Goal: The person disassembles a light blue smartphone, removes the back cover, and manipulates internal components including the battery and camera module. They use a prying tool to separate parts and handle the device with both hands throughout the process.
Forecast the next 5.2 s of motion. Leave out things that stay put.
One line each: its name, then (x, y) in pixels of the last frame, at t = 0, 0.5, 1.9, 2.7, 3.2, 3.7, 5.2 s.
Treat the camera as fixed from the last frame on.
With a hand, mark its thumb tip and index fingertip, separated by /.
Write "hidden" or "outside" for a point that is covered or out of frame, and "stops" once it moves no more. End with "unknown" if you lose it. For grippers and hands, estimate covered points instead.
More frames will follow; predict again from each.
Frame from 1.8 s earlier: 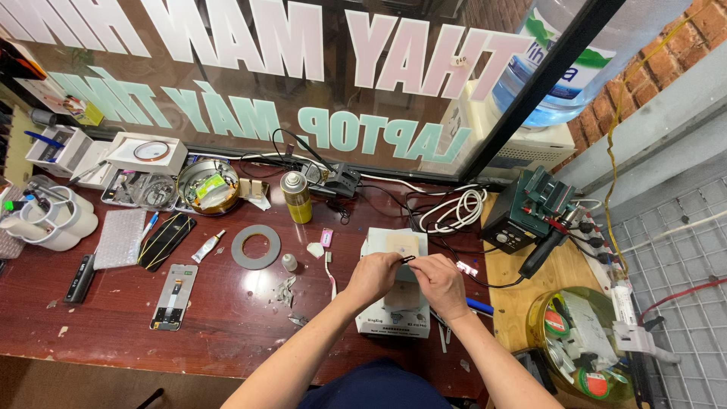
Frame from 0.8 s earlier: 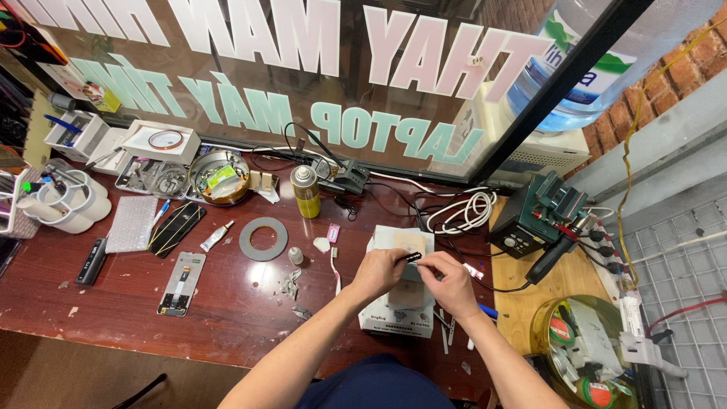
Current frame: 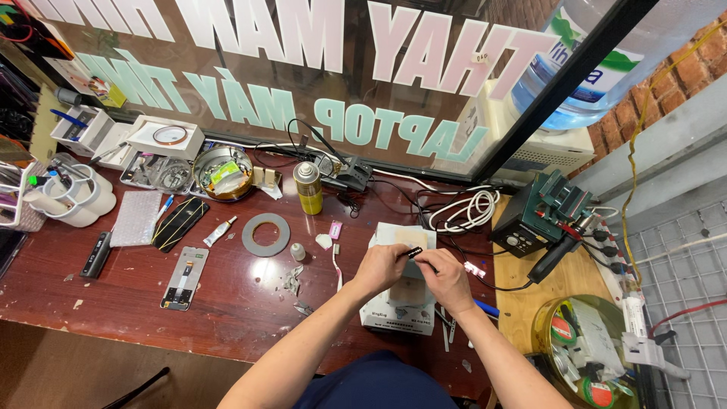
light blue smartphone: (410, 268) (410, 267) (395, 268) (407, 283) stops
small black SIM tray: (415, 251) (415, 252) (398, 239) (402, 254) stops
left hand: (406, 256)/(411, 251) (406, 256)/(410, 253) (394, 238)/(392, 237) (384, 274)/(386, 272) (382, 276)/(381, 276) (379, 274)/(379, 276) (387, 277)/(381, 273)
right hand: (420, 263)/(418, 257) (420, 263)/(417, 259) (412, 270)/(412, 264) (408, 270)/(408, 260) (469, 307)/(455, 322) (443, 317)/(419, 321) (398, 255)/(398, 242)

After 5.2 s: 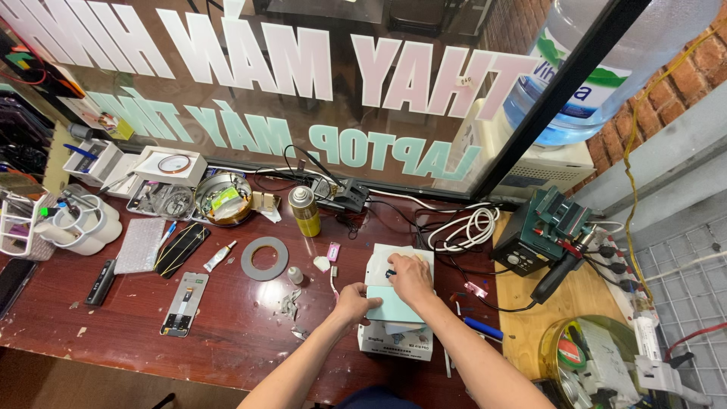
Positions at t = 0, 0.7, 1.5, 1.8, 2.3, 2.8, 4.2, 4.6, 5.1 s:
light blue smartphone: (398, 304) (401, 304) (399, 303) (402, 294) (401, 268) (403, 258) stops
small black SIM tray: (391, 273) (425, 264) stops
thin metal prying blade: hidden hidden hidden (417, 282) (419, 273) (421, 267) (417, 277) stops
left hand: (381, 299)/(376, 295) (379, 294)/(374, 294) (378, 295)/(376, 290) (386, 277)/(389, 272) (412, 258)/(411, 241) (412, 277)/(397, 254) (412, 279)/(398, 262) stops
right hand: (392, 278)/(391, 264) (426, 261)/(430, 257) (404, 253)/(409, 242) (421, 289)/(420, 282) (420, 278)/(418, 273) (424, 268)/(424, 267) (419, 280)/(420, 279) (419, 281)/(421, 281) (418, 283)/(421, 285)

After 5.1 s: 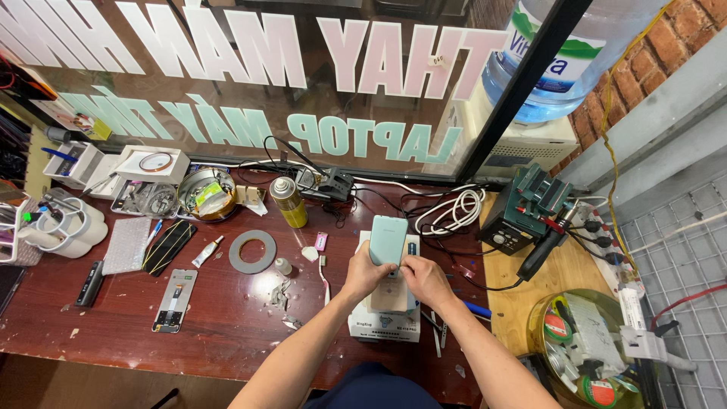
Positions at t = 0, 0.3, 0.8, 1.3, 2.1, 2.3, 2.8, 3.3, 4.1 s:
light blue smartphone: (387, 244) (387, 245) (386, 246) (387, 245) (386, 247) (382, 234) (375, 260) (373, 264) (373, 267)
left hand: (396, 265)/(381, 251) (395, 265)/(382, 251) (395, 267)/(382, 250) (396, 266)/(381, 250) (392, 261)/(383, 250) (388, 243)/(387, 237) (349, 237)/(357, 242) (365, 240)/(350, 247) (351, 249)/(347, 256)

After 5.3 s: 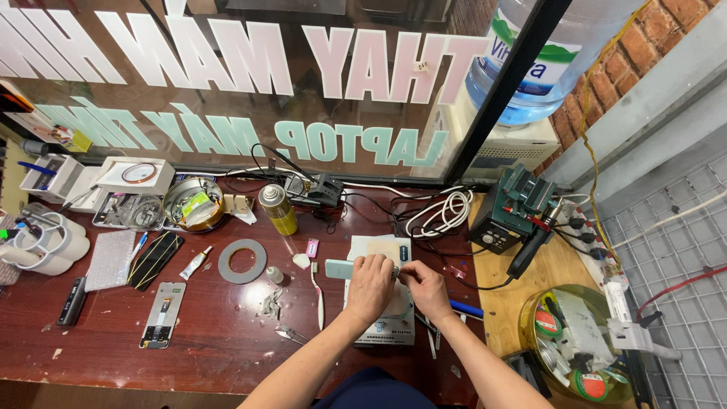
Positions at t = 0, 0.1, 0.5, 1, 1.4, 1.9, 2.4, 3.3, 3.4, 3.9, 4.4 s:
light blue smartphone: (359, 270) (359, 271) (358, 270) (358, 269) (358, 269) (358, 269) (358, 269) (383, 256) (381, 256) (374, 255) (294, 295)
thin metal prying blade: (399, 270) (398, 271) (398, 274) (399, 276) (397, 280) (399, 282) (396, 281) (391, 245) (387, 244) (388, 241) hidden
left hand: (390, 277)/(389, 270) (388, 275)/(389, 268) (386, 274)/(388, 266) (387, 272)/(391, 264) (386, 275)/(392, 265) (387, 283)/(391, 266) (384, 282)/(389, 266) (386, 264)/(385, 244) (384, 262)/(384, 245) (381, 253)/(373, 235) (273, 279)/(270, 277)
right hand: (402, 274)/(400, 271) (402, 273)/(400, 272) (400, 274)/(400, 274) (401, 281)/(400, 277) (400, 286)/(400, 280) (400, 285)/(401, 281) (398, 288)/(398, 283) (396, 250)/(395, 245) (395, 248)/(394, 245) (390, 244)/(390, 236) (339, 253)/(338, 242)

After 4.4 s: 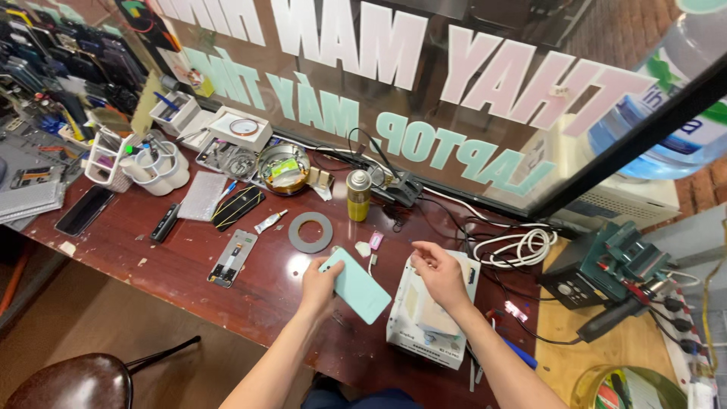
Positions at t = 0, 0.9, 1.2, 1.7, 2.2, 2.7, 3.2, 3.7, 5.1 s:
light blue smartphone: (356, 285) (306, 276) (347, 282) (392, 303) (402, 310) (401, 312) (360, 288) (306, 264) (467, 287)
small clear dropper bottle: (338, 254) (344, 243) (385, 260) (440, 277) (453, 284) (450, 285) (409, 257) (355, 256) (364, 275)
left hand: (341, 263)/(337, 260) (298, 248)/(297, 244) (349, 258)/(347, 253) (398, 277)/(394, 272) (407, 284)/(403, 278) (405, 284)/(402, 279) (357, 260)/(354, 256) (300, 240)/(297, 236) (470, 284)/(466, 274)
right hand: (414, 260)/(413, 248) (340, 247)/(348, 236) (379, 267)/(388, 249) (431, 285)/(438, 263) (444, 292)/(449, 270) (440, 292)/(445, 269) (408, 261)/(414, 243) (351, 262)/(362, 250) (496, 287)/(499, 272)

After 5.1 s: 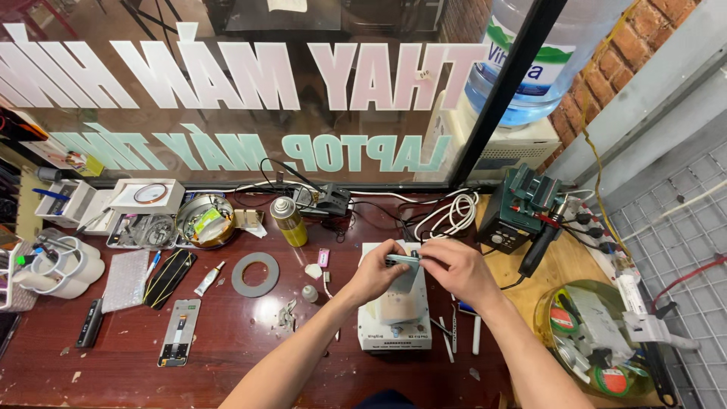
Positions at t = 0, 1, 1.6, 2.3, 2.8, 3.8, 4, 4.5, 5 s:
thin metal prying blade: (418, 256) (423, 260) (432, 255) (425, 263) (425, 264) (423, 268) (421, 271) (421, 274) (419, 277)
right hand: (424, 262)/(422, 248) (426, 263)/(424, 260) (440, 262)/(436, 257) (429, 264)/(429, 259) (429, 267)/(431, 263) (426, 272)/(427, 266) (425, 274)/(426, 268) (422, 277)/(424, 273) (421, 280)/(422, 276)

